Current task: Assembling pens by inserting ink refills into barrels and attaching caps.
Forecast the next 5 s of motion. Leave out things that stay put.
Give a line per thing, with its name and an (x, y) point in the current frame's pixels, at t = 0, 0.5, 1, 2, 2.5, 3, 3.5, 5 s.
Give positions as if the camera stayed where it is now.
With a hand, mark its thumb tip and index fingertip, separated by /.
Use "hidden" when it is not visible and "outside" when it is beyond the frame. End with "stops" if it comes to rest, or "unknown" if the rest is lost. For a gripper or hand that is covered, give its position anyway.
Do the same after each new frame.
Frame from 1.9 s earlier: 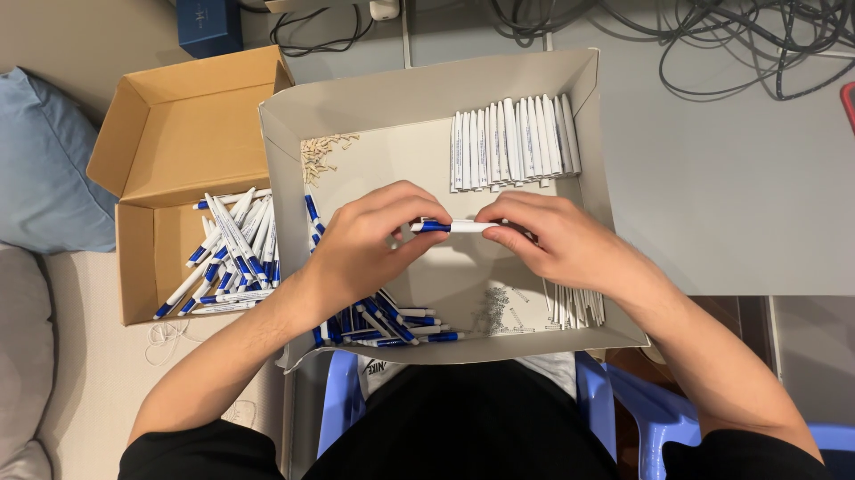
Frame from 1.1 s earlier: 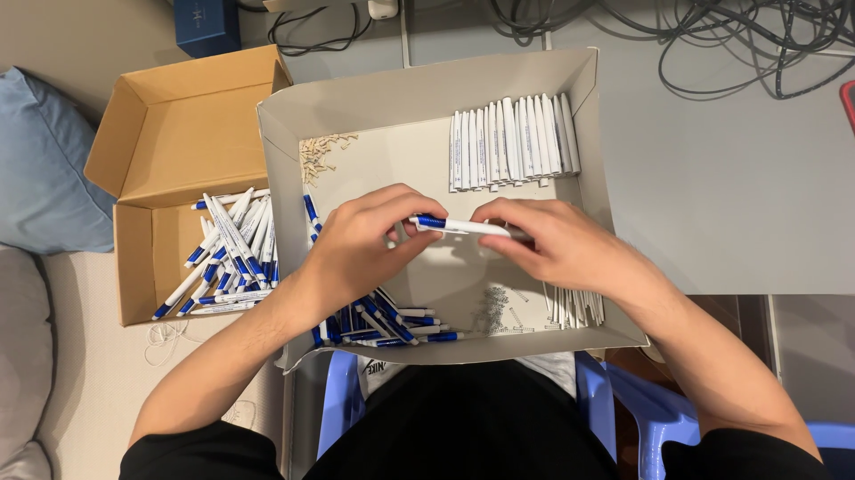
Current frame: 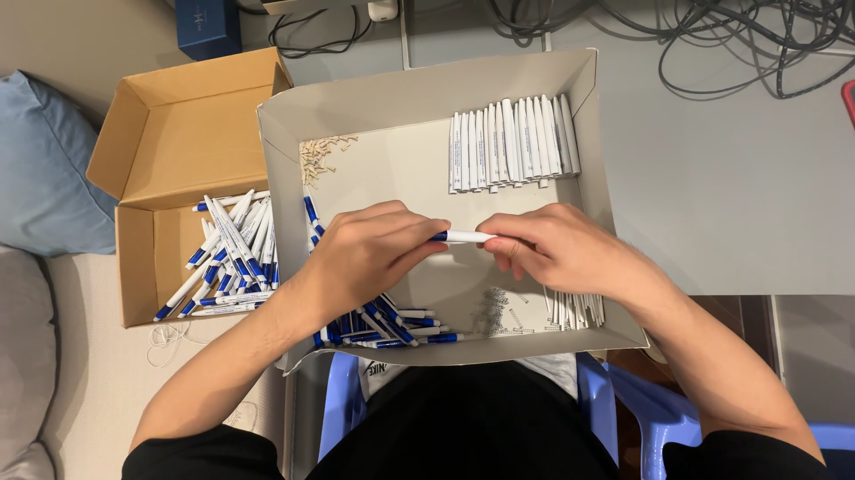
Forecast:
blue and white pen: (464, 237) (272, 189) (222, 237) (248, 240) stops
left hand: (437, 238)/(445, 230) (244, 210)/(232, 197) (206, 257)/(197, 249) (373, 217)/(377, 212) (505, 277)/(512, 270) (517, 278)/(517, 282) (514, 312)/(522, 302) (512, 285)/(518, 296)
right hand: (491, 245)/(480, 256) (499, 263)/(510, 272) (517, 293)/(529, 288) (539, 267)/(544, 263) (550, 254)/(557, 253) (548, 257)/(553, 259) (547, 257)/(555, 257) (507, 220)/(512, 230)

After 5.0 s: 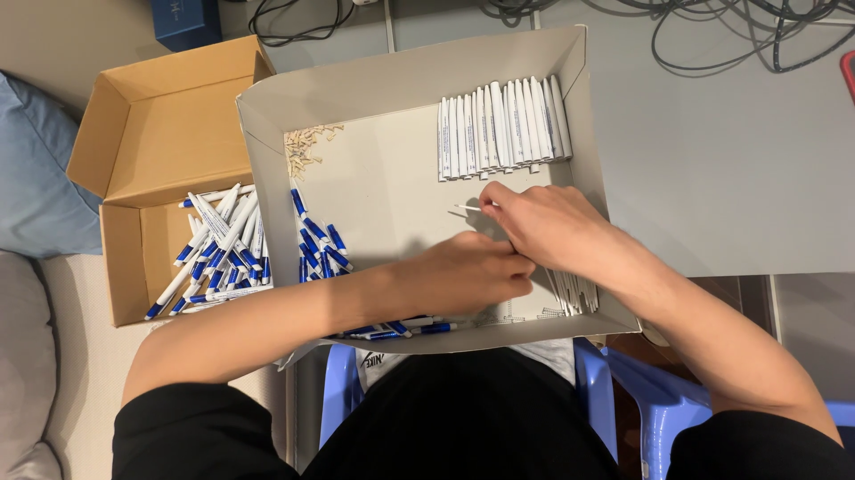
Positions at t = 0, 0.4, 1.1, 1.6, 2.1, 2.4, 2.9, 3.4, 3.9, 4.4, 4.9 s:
thin white ink refill: (492, 212) (492, 202) (482, 204) (481, 211) (479, 219) (483, 228) (487, 234) (488, 235) (481, 223) (478, 223) (487, 213)
white pen barrel: (441, 140) (441, 140) (441, 140) (441, 140) (441, 140) (442, 142) (445, 146) (447, 150) (415, 186) (419, 198) (431, 223)
small metal spring: hidden hidden (444, 200) (464, 209) (449, 228) (454, 233) (459, 231) (466, 226) (458, 211) hidden hidden
left hand: (502, 274)/(508, 285) (458, 209)/(451, 208) (432, 192)/(433, 199) (454, 205)/(456, 210) (421, 156)/(433, 140) (433, 144)/(440, 153) (436, 148)/(434, 161) (449, 151)/(441, 149) (431, 190)/(423, 187) (436, 204)/(426, 201) (444, 226)/(435, 216)
right hand: (495, 207)/(501, 217) (488, 207)/(488, 209) (486, 208)/(484, 210) (484, 211)/(484, 217) (478, 224)/(477, 223) (482, 231)/(483, 233) (483, 237)/(488, 239) (489, 232)/(497, 237) (486, 229)/(487, 233) (483, 230)/(483, 235) (476, 221)/(471, 213)

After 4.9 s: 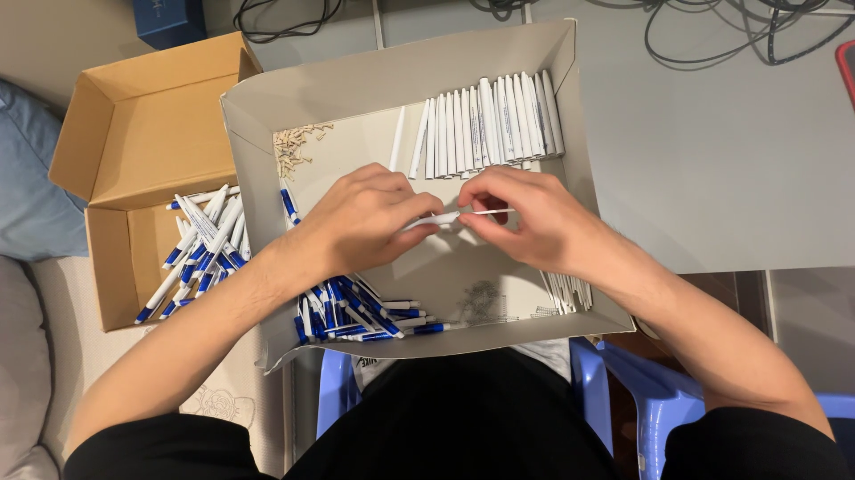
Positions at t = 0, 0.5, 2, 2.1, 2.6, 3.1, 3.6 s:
white pen barrel: (422, 223) (455, 225) (462, 223) (462, 224) (463, 231) stops
small beige plastic pen part: hidden hidden (356, 136) (384, 164) (448, 220) hidden hidden
left hand: (435, 226)/(426, 216) (450, 234)/(448, 225) (347, 149)/(360, 136) (372, 168)/(387, 158) (428, 218)/(451, 221) (432, 222)/(455, 224) (442, 227)/(459, 229)
right hand: (468, 221)/(462, 213) (467, 237)/(459, 222) (474, 239)/(468, 239) (475, 240)/(465, 238) (475, 243)/(462, 241) (473, 245)/(461, 244) (467, 245)/(463, 243)

